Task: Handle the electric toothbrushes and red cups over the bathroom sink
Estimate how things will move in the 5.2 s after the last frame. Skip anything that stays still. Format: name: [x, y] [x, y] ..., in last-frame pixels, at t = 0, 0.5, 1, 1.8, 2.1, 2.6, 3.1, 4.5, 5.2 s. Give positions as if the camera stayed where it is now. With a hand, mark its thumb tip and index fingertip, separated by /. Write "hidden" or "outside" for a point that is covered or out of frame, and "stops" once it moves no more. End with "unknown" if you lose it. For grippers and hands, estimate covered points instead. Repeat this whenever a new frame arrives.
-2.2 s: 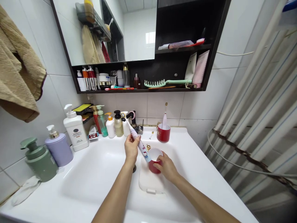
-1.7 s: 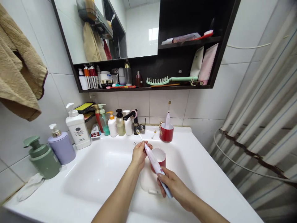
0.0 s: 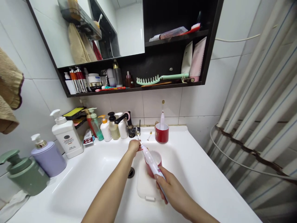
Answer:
pink electric toothbrush with cartoon print: [153, 166] [155, 161] [157, 160] [147, 174] [148, 175] [149, 174] [149, 172] [153, 146] [185, 130]
red cup with gold ornament: [153, 165] [153, 165] [153, 165] [153, 165] [153, 165] [153, 165] [153, 165] [156, 171] [187, 152]
white toothbrush head: [150, 135] [150, 135] [145, 132] [131, 140] [132, 140] [133, 140] [135, 139] [152, 122] [184, 110]
left hand: [142, 142]/[141, 143] [145, 137]/[143, 137] [145, 139]/[144, 139] [136, 145]/[136, 146] [138, 145]/[137, 147] [137, 144]/[138, 146] [140, 145]/[141, 147] [153, 173]/[157, 170] [184, 152]/[188, 155]
right hand: [155, 174]/[154, 177] [157, 169]/[154, 169] [159, 170]/[155, 169] [150, 184]/[148, 184] [149, 184]/[147, 181] [150, 182]/[147, 179] [150, 181]/[148, 177] [151, 144]/[150, 144] [182, 132]/[179, 135]

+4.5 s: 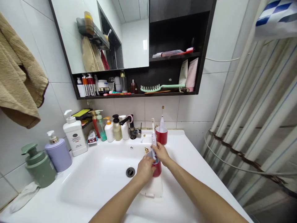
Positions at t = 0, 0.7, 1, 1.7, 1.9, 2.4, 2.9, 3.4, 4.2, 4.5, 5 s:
pink electric toothbrush with cartoon print: [154, 145] [182, 132] [183, 127] [180, 128] stops
pink and blue electric toothbrush: [162, 125] [162, 125] [162, 125] [162, 130] [161, 141] [153, 151] [159, 167] [151, 164] [149, 169] [150, 169] [154, 161]
red cup with gold ornament: [156, 167] [184, 152] [184, 144] [182, 141] stops
red cup with gold ornament: [161, 136] [161, 136] [161, 136] [162, 142] [160, 157] [156, 170] [154, 163] stops
white toothbrush head: [153, 125] [181, 115] [183, 113] [179, 113] stops
white toothbrush head: [163, 111] [163, 111] [163, 111] [164, 115] [164, 124] [153, 132] [143, 137] [134, 142] [133, 142] [133, 142] [138, 138]
left hand: [154, 169]/[158, 166] [181, 150]/[184, 153] [183, 143]/[186, 144] [161, 142]/[162, 141] [158, 156]/[159, 154] [153, 171]/[155, 169] [145, 145]/[148, 145] [139, 148]/[140, 148] [138, 147]/[137, 147] [138, 148]/[138, 147] [141, 145]/[141, 145]
right hand: [152, 144]/[151, 144] [179, 134]/[177, 136] [180, 129]/[179, 129] [169, 139]/[169, 135] [162, 146]/[162, 141] [153, 154]/[152, 152] [156, 159]/[151, 159] [153, 170]/[152, 172] [151, 172]/[150, 177] [152, 172]/[150, 176] [156, 166]/[153, 168]

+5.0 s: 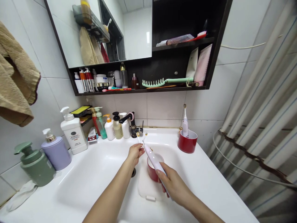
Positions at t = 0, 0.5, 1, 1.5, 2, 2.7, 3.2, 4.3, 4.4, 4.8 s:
pink and blue electric toothbrush: [155, 164] [158, 156] [156, 160] [157, 160] [147, 175] [150, 174] [151, 174] [151, 171] [156, 148] [155, 150]
white toothbrush head: [146, 136] [146, 136] [144, 136] [142, 141] [129, 144] [134, 143] [136, 143] [142, 133] [161, 117] [155, 127]
white toothbrush head: [138, 138] [147, 134] [150, 138] stops
left hand: [142, 145]/[142, 144] [148, 137]/[148, 138] [141, 140]/[140, 139] [138, 146]/[140, 145] [134, 149]/[134, 149] [139, 147]/[138, 150] [142, 148]/[143, 151] [144, 146]/[146, 146] [149, 153]/[149, 150] [153, 173]/[156, 172]
right hand: [158, 170]/[154, 172] [161, 167]/[157, 168] [159, 168]/[156, 169] [159, 169]/[156, 170] [152, 180]/[148, 176] [152, 179]/[148, 173] [152, 178]/[148, 173] [152, 162]/[150, 167] [155, 147]/[154, 149] [153, 151]/[157, 156]

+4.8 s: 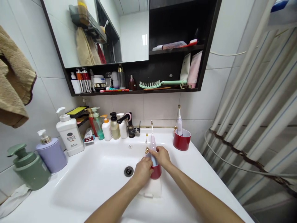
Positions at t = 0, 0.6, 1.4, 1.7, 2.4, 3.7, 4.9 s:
pink electric toothbrush with cartoon print: [180, 126] [180, 126] [180, 126] [180, 126] [180, 126] [140, 139] [149, 164]
pink and blue electric toothbrush: [153, 149] [160, 124] stops
red cup with gold ornament: [182, 140] [182, 140] [182, 140] [182, 140] [182, 140] [154, 164] [155, 160]
red cup with gold ornament: [155, 169] [163, 139] [161, 135] stops
white toothbrush head: [152, 127] [159, 110] stops
white toothbrush head: [180, 110] [180, 110] [180, 110] [180, 110] [180, 110] [129, 115] [134, 140]
left hand: [151, 171]/[154, 169] [161, 138]/[162, 137] [157, 131]/[154, 122] [168, 133]/[153, 113] [155, 125]/[165, 142] [141, 133]/[139, 131] [140, 144]/[141, 145]
right hand: [150, 149]/[154, 154] [161, 126]/[161, 127] [166, 126]/[169, 119] [169, 130]/[179, 112] unknown

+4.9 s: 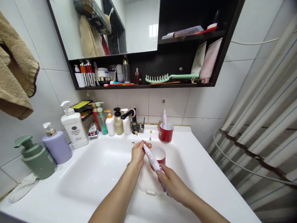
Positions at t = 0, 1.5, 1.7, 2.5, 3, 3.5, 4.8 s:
pink electric toothbrush with cartoon print: [154, 162] [158, 160] [159, 157] [159, 166] [152, 174] [156, 171] [163, 140]
white toothbrush head: [138, 136] [145, 133] stops
white toothbrush head: [150, 135] [150, 135] [150, 135] [139, 135] [136, 139] [141, 139] [166, 110]
left hand: [144, 141]/[145, 142] [147, 138]/[144, 139] [147, 136]/[144, 136] [142, 140]/[143, 141] [140, 141]/[140, 143] [146, 143]/[146, 146] [155, 153]/[156, 150]
right hand: [157, 169]/[156, 172] [159, 168]/[156, 171] [159, 168]/[156, 171] [159, 171]/[159, 177] [153, 176]/[155, 185] [157, 173]/[157, 182] [161, 142]/[160, 144]

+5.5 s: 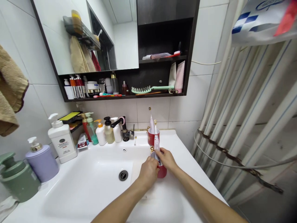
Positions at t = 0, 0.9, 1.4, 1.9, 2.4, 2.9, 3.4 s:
pink electric toothbrush with cartoon print: [157, 146] [173, 126] stops
pink and blue electric toothbrush: [152, 125] [152, 125] [152, 127] [141, 153] [142, 154] [149, 173] [144, 168]
red cup with gold ornament: [161, 170] [173, 142] [169, 140] stops
red cup with gold ornament: [153, 138] [153, 138] [155, 139] [147, 172] [146, 173] [144, 170] [144, 170]
white toothbrush head: [150, 111] [150, 111] [150, 113] [136, 135] [140, 128] [135, 140] [130, 143]
white toothbrush head: [155, 126] [174, 112] stops
left hand: [157, 169]/[160, 170] [172, 139]/[175, 138] [154, 140]/[154, 139] [145, 171]/[146, 169] [143, 174]/[141, 169] [139, 147]/[141, 148] [134, 149]/[135, 149]
right hand: [156, 150]/[154, 151] [171, 128]/[170, 127] [167, 129]/[167, 126] [142, 157]/[142, 154] [140, 151]/[139, 150] [145, 166]/[143, 170] [143, 172]/[140, 173]

